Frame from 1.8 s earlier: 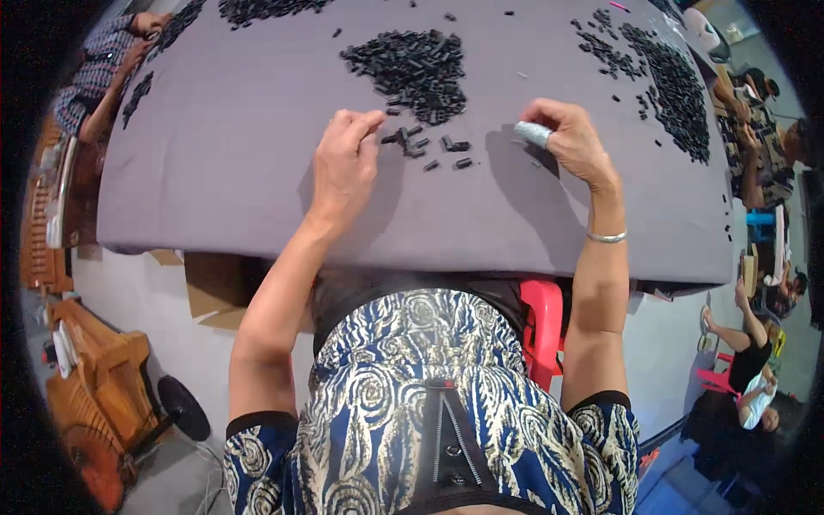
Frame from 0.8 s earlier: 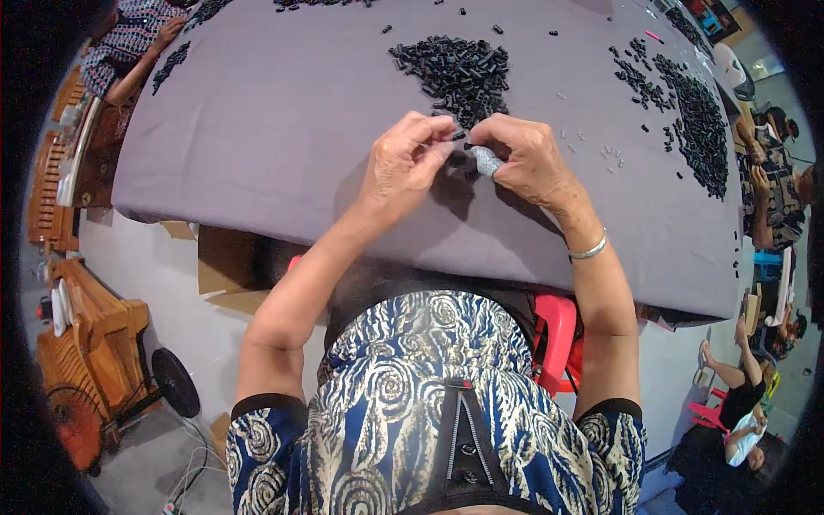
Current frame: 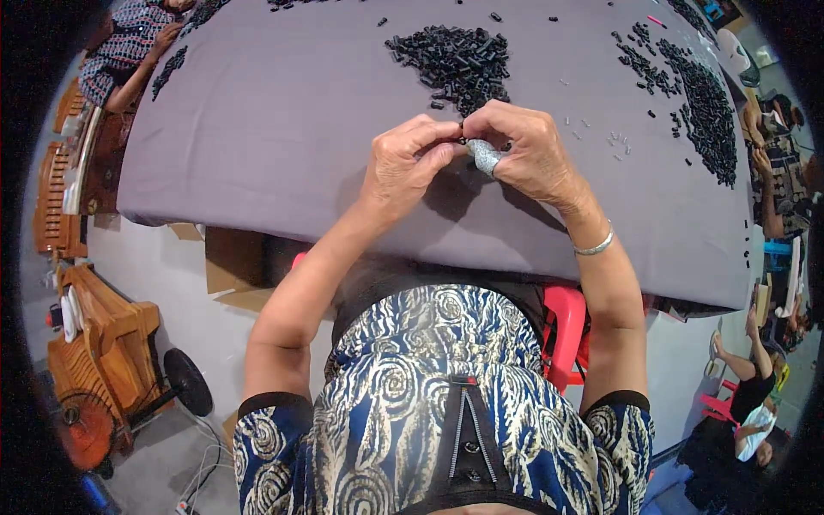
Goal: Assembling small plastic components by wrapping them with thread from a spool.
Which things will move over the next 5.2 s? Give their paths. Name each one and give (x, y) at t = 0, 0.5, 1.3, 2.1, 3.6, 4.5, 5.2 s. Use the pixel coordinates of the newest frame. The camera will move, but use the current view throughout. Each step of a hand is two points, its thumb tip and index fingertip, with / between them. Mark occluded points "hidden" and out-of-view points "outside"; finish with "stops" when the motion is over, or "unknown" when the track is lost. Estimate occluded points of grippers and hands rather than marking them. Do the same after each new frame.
black plastic cylindrical housing: (462, 138) (466, 136) (475, 148) hidden (446, 127) (480, 142) (476, 151)
right hand: (479, 147)/(472, 131) (557, 93)/(556, 87) (553, 145)/(561, 140) (496, 145)/(492, 141) (526, 128)/(523, 119) (489, 157)/(491, 132) (537, 144)/(543, 135)

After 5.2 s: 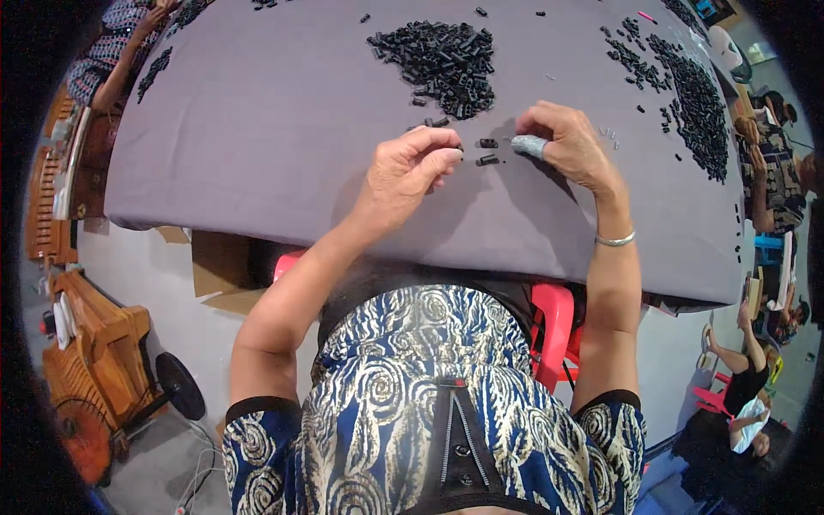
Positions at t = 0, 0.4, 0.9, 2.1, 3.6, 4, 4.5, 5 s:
black plastic cylindrical housing: (458, 148) (463, 155) (468, 163) (392, 101) (408, 112) (408, 111) (422, 118) (447, 133)
left hand: (453, 155)/(460, 147) (461, 164)/(466, 150) (466, 173)/(472, 161) (389, 107)/(393, 98) (404, 116)/(410, 109) (405, 117)/(411, 111) (416, 124)/(423, 115) (439, 141)/(445, 131)
right hand: (522, 140)/(528, 131) (503, 146)/(511, 142) (482, 160)/(486, 165) (504, 117)/(499, 112) (482, 120)/(480, 115) (472, 137)/(457, 127) (458, 150)/(449, 141) (460, 123)/(463, 117)

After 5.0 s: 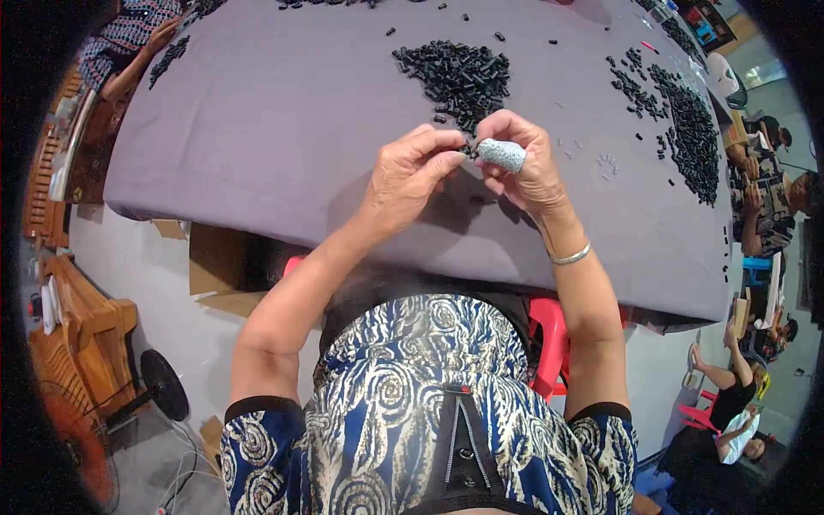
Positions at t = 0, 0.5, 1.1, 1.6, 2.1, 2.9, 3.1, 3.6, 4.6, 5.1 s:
black plastic cylindrical housing: (466, 149) (469, 151) (465, 153) (460, 146) (477, 150) (424, 107) (399, 116) (388, 122) stops
left hand: (458, 156)/(464, 147) (461, 159)/(466, 148) (456, 162)/(461, 151) (452, 154)/(456, 140) (469, 161)/(476, 141) (423, 123)/(427, 112) (396, 120)/(397, 112) (390, 113)/(385, 99) (408, 110)/(411, 138) (470, 171)/(472, 144)
right hand: (480, 141)/(483, 136) (481, 139)/(483, 135) (474, 147)/(474, 144) (469, 138)/(468, 138) (494, 129)/(475, 158) (517, 104)/(507, 133) (550, 89)/(537, 109) (631, 100)/(623, 133) (510, 163)/(512, 151) (499, 166)/(500, 157)

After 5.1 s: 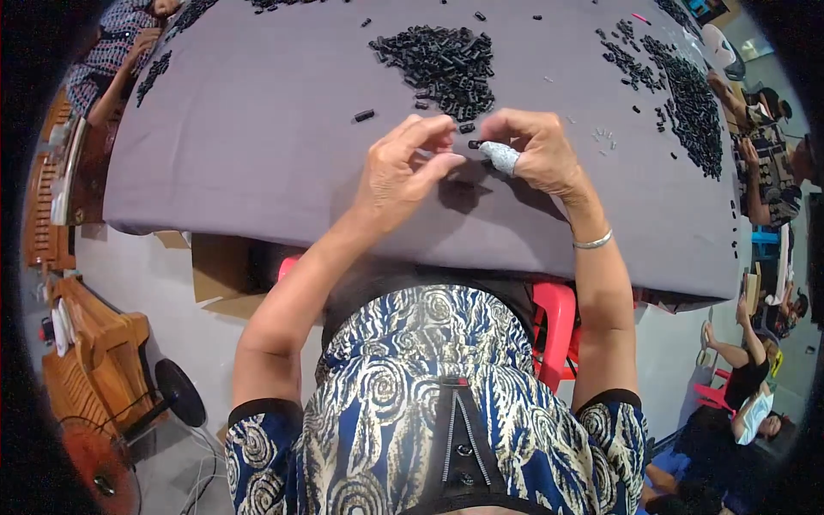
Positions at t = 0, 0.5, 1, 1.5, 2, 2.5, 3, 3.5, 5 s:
black plastic cylindrical housing: (476, 144) (461, 148) (458, 144) (401, 106) (417, 121) (439, 138) (454, 149) stops
left hand: (455, 156)/(455, 128) (452, 158)/(455, 141) (448, 152)/(457, 140) (395, 112)/(401, 102) (412, 129)/(413, 119) (432, 146)/(434, 139) (447, 155)/(452, 149) stops
right hand: (486, 149)/(487, 139) (469, 156)/(468, 147) (482, 135)/(476, 130) (490, 164)/(494, 160) (471, 181)/(472, 170) (557, 108)/(556, 105) (544, 112)/(551, 113) (472, 139)/(475, 135) (466, 144)/(465, 131)

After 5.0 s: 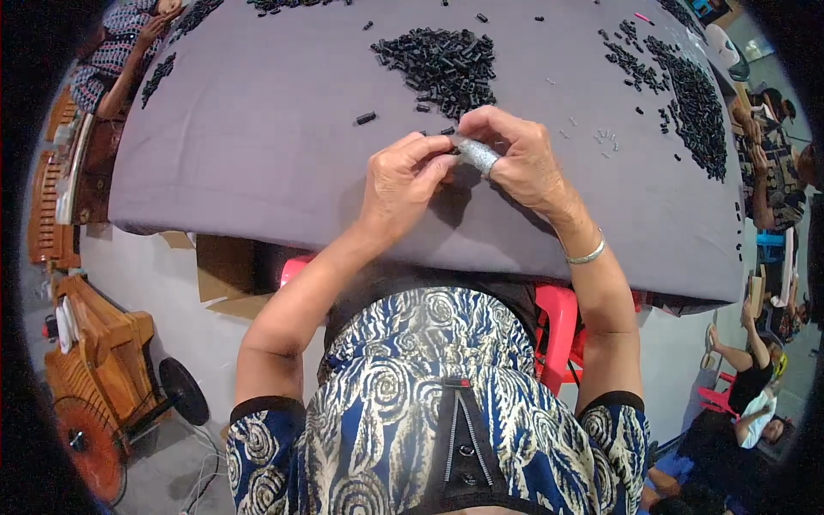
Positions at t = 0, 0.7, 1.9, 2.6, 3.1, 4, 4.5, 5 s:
black plastic cylindrical housing: (455, 149) (400, 108) (449, 142) (450, 142) (467, 145) (367, 94) (355, 102) (345, 110)
left hand: (447, 160)/(454, 147) (398, 115)/(400, 102) (445, 153)/(449, 143) (443, 152)/(449, 143) (459, 158)/(462, 135) (363, 104)/(362, 94) (367, 110)/(369, 95) (397, 128)/(403, 117)
right hand: (469, 146)/(467, 133) (492, 124)/(486, 113) (466, 146)/(463, 131) (468, 147)/(462, 135) (480, 126)/(467, 156) (547, 77)/(530, 119) (578, 69)/(559, 94) (504, 111)/(503, 118)

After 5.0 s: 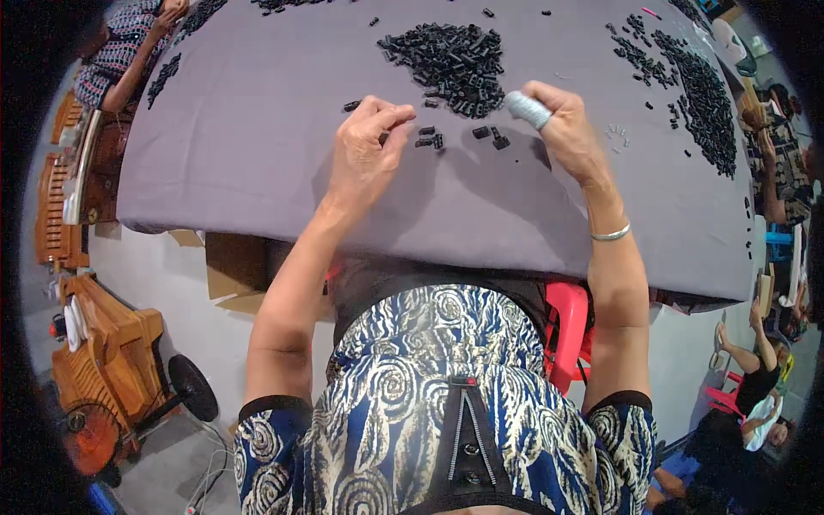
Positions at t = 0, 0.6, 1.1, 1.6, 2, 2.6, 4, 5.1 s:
black plastic cylindrical housing: (482, 131) (474, 133) (466, 140) (457, 149) (468, 148) (466, 140) (391, 94) (452, 130)
left hand: (406, 123)/(413, 112) (445, 145)/(449, 127) (457, 170)/(462, 159) (447, 154)/(454, 143) (457, 153)/(466, 141) (459, 146)/(463, 135) (389, 102)/(391, 88) (445, 137)/(452, 127)
right hand: (514, 106)/(514, 113) (492, 137)/(491, 129) (471, 171)/(477, 156) (535, 121)/(531, 119) (573, 126)/(579, 123) (483, 128)/(480, 128) (521, 116)/(518, 116) (487, 137)/(490, 131)

